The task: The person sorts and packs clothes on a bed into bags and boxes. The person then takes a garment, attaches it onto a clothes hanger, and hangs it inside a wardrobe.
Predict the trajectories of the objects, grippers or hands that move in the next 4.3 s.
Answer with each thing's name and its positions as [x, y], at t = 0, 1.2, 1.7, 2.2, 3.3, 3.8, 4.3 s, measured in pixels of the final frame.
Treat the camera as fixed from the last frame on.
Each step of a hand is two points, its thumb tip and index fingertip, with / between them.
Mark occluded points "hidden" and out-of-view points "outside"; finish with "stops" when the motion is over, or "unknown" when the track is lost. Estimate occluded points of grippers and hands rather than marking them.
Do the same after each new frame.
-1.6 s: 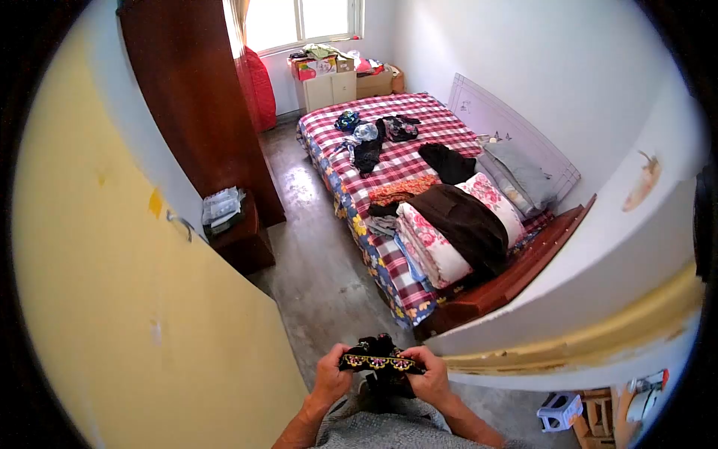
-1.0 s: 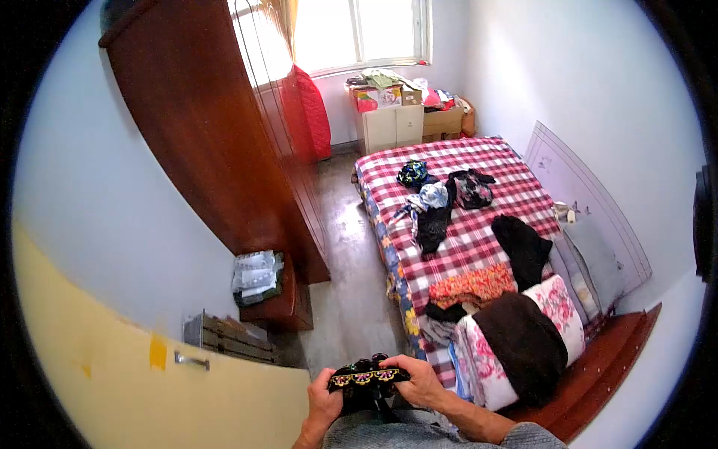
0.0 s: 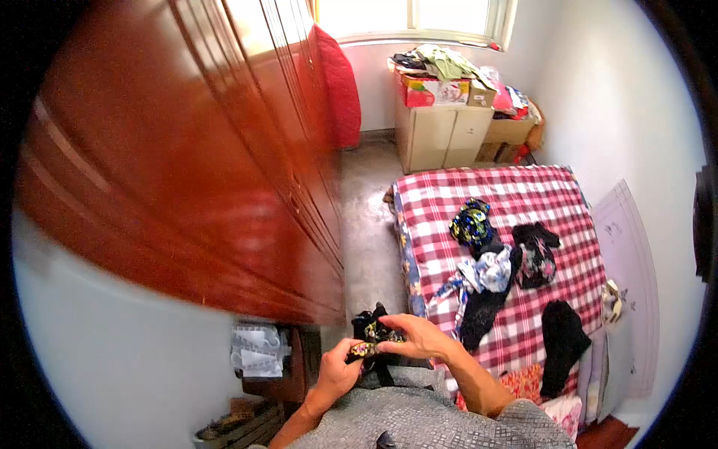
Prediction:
black top with embroidered neckline: [375, 337] [355, 226] [346, 211] [330, 217] [297, 113] [287, 118] [304, 120]
wooden wardrobe door: [264, 146] [249, 74] [355, 50] [318, 29] stops
black garment with flower-embroidered band: hidden hidden [251, 131] [251, 131] [251, 131] [248, 125] [259, 103]
left hand: [363, 356]/[363, 345] [347, 237]/[344, 229] [334, 239]/[327, 231] [330, 233]/[323, 226] [283, 120]/[262, 102] [271, 128]/[238, 114] [299, 130]/[260, 120]
right hand: [382, 344]/[383, 318] [323, 184]/[323, 172] [388, 130]/[387, 126] [353, 140]/[353, 140] [252, 112]/[250, 110] [255, 110]/[252, 112] [263, 99]/[257, 97]

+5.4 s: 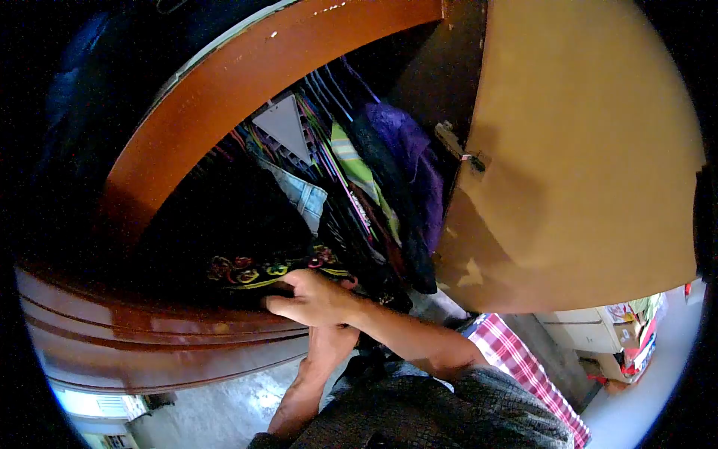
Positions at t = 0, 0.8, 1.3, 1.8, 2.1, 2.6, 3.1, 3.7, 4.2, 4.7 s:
pink clothes hanger: [353, 200] [353, 200] [355, 187] [338, 178] [334, 169] [329, 165] [322, 159] [323, 154] [323, 143] [324, 150]
black garment with flower-embroidered band: [264, 267] [282, 272] stops
left hand: [355, 313]/[348, 288] [368, 301]/[361, 257] [385, 262]/[378, 223] [378, 270]/[372, 258] [374, 278]/[362, 250] [377, 273]/[360, 245] [375, 276]/[366, 244] [377, 276]/[371, 253] [376, 275]/[374, 251] [379, 272]/[377, 256]
right hand: [270, 308]/[254, 289] [384, 238]/[389, 222] [390, 233]/[393, 216] [349, 209]/[349, 197] [350, 197]/[347, 195] [352, 193]/[350, 185] [349, 193]/[349, 182] [347, 187]/[348, 178] [351, 185]/[351, 176] [352, 190]/[354, 181]

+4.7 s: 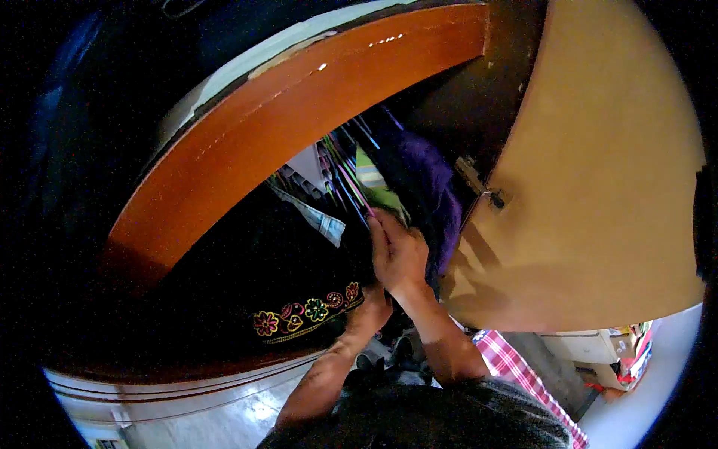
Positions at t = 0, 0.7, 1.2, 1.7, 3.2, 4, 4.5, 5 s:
black top with embroidered neckline: [395, 328] [395, 329] [394, 331] [398, 328] [408, 310] [409, 309] [405, 307] [412, 347]
pink clothes hanger: [359, 193] [353, 197] [354, 198] hidden [361, 211] [363, 207] [350, 197] [363, 222]
left hand: [387, 295]/[385, 279] [385, 300]/[383, 280] [398, 304]/[388, 278] [401, 260]/[382, 241] [393, 261]/[390, 258] [391, 258]/[389, 248] [373, 246]/[381, 241] [395, 313]/[393, 316]
right hand: [371, 221]/[372, 211] [367, 225]/[366, 211] [371, 233]/[371, 216] [345, 184]/[350, 154] [336, 150]/[346, 143] [336, 141]/[346, 145] stops

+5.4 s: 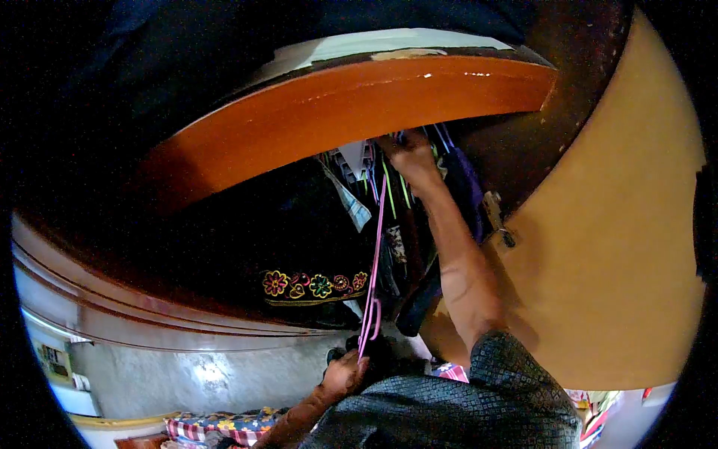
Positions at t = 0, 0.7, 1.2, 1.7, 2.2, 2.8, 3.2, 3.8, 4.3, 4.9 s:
black top with embroidered neckline: [376, 357] [371, 367] [371, 363] [371, 364] [374, 363] [364, 372] [328, 370] [319, 384] [371, 390] [382, 419]
pink clothes hanger: [374, 269] [373, 279] [371, 279] [370, 274] [366, 270] [367, 297] [364, 316] outside outside outside
left hand: [365, 364]/[364, 361] [360, 370]/[359, 369] [361, 368]/[357, 368] [361, 364]/[357, 362] [363, 361]/[359, 361] [349, 387]/[354, 381] [336, 399]/[337, 388] [323, 373]/[338, 362] [379, 383]/[376, 374] [401, 410]/[403, 402]
right hand: [377, 138]/[381, 128] [373, 127]/[387, 105] [368, 142]/[384, 141] [365, 132]/[363, 118] [349, 150]/[368, 121] [370, 299]/[370, 282] [350, 365]/[340, 345] outside outside outside

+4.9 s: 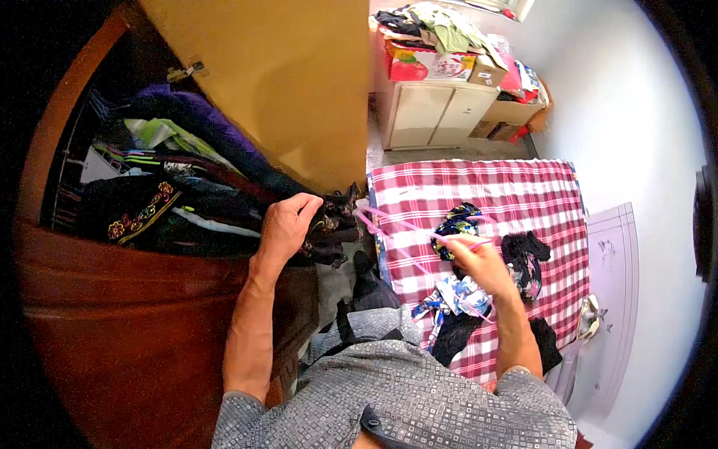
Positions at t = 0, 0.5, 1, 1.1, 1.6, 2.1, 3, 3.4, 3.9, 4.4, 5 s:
black top with embroidered neckline: [331, 228] [375, 222] [412, 178] [425, 168] [512, 155] [406, 187] [377, 185] [419, 188] [488, 162] [478, 228] [392, 221]
pink clothes hanger: [432, 247] [403, 242] [439, 240] [443, 235] [457, 118] [472, 101] [450, 68] [492, 37] [572, 34] [540, 87] [413, 94]
left hand: [319, 201]/[316, 201] [380, 242]/[373, 238] [369, 256]/[354, 247] [366, 247]/[351, 241] [421, 219]/[411, 201] [338, 216]/[334, 208] [328, 231]/[319, 229] [373, 309]/[372, 297] [352, 282]/[351, 272] [320, 211]/[297, 182] [318, 137]/[308, 127]
right hand: [449, 243]/[441, 246] [405, 230]/[400, 229] [453, 197]/[448, 203] [467, 189]/[461, 192] [453, 119]/[466, 111] [474, 87]/[466, 92] [444, 63]/[427, 71] [471, 44]/[447, 60] [571, 37]/[547, 65] [543, 96]/[526, 128] [511, 174]/[511, 140]

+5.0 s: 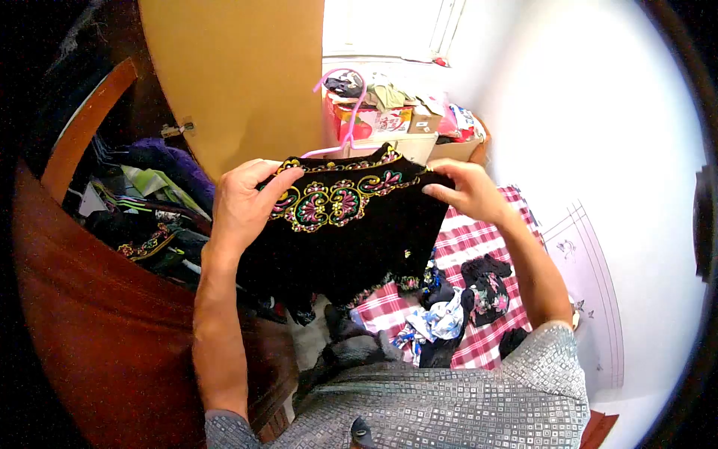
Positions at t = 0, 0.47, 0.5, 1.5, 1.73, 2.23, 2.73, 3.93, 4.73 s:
black top with embroidered neckline: [342, 230] [346, 217] [345, 216] [320, 272] [322, 260] [297, 191] [270, 171] [155, 166] [175, 189]
pink clothes hanger: [346, 144] [347, 148] [345, 149] [292, 212] [296, 199] [259, 135] [239, 109] [116, 147] [99, 167]
left hand: [289, 174]/[283, 170] [275, 178]/[271, 171] [276, 182]/[272, 175] [268, 234]/[262, 223] [215, 215]/[205, 208] [173, 201]/[165, 199] [183, 230]/[177, 235] [169, 212]/[170, 200] [184, 208]/[171, 208]
right hand: [424, 186]/[422, 164] [465, 174]/[455, 174] [461, 172]/[451, 172] [404, 257]/[397, 249] [399, 241]/[391, 234] [358, 169]/[352, 165] [336, 145]/[328, 143] [153, 159]/[158, 162] [129, 178]/[134, 178]

